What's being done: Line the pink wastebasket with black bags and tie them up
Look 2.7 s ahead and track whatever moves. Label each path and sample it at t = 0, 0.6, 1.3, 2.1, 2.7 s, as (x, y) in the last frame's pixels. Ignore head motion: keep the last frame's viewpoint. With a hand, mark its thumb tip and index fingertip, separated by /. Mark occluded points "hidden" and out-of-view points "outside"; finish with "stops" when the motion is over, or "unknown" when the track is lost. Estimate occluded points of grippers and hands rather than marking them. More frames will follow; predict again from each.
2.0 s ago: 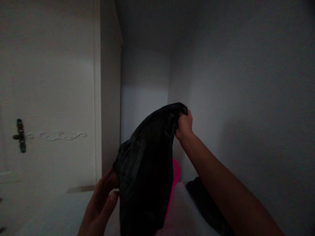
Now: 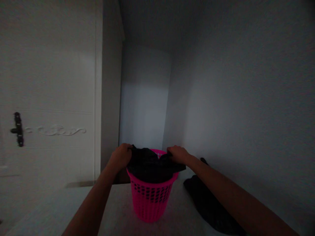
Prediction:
black trash bag: (154, 166) (151, 181) (152, 180) (150, 180) (152, 183)
left hand: (131, 151)/(136, 149) (123, 191)/(116, 176) (130, 159)/(130, 158) unknown
right hand: (171, 156)/(168, 153) (183, 167)/(180, 157) (172, 152)/(170, 151) (163, 154)/(164, 157) (174, 150)/(171, 154)

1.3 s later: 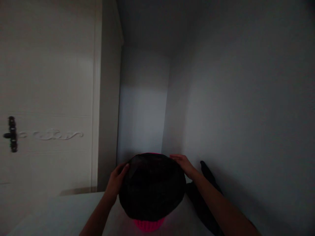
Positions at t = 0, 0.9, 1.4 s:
right hand: (171, 156)/(170, 155) (163, 157)/(164, 161) (174, 154)/(171, 158)

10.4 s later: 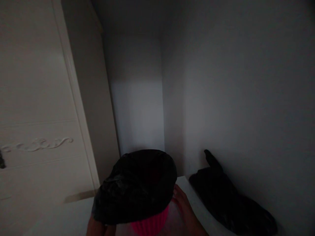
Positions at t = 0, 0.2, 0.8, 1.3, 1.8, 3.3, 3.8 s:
black trash bag: (139, 186) (141, 182) (146, 175) (146, 170) (147, 173) outside hidden
right hand: (175, 190)/(169, 183) (175, 191)/(169, 183) (181, 188)/(177, 176) (172, 186)/(175, 174) (186, 170)/(181, 167) (104, 145)/(85, 143) (204, 170)/(206, 159)

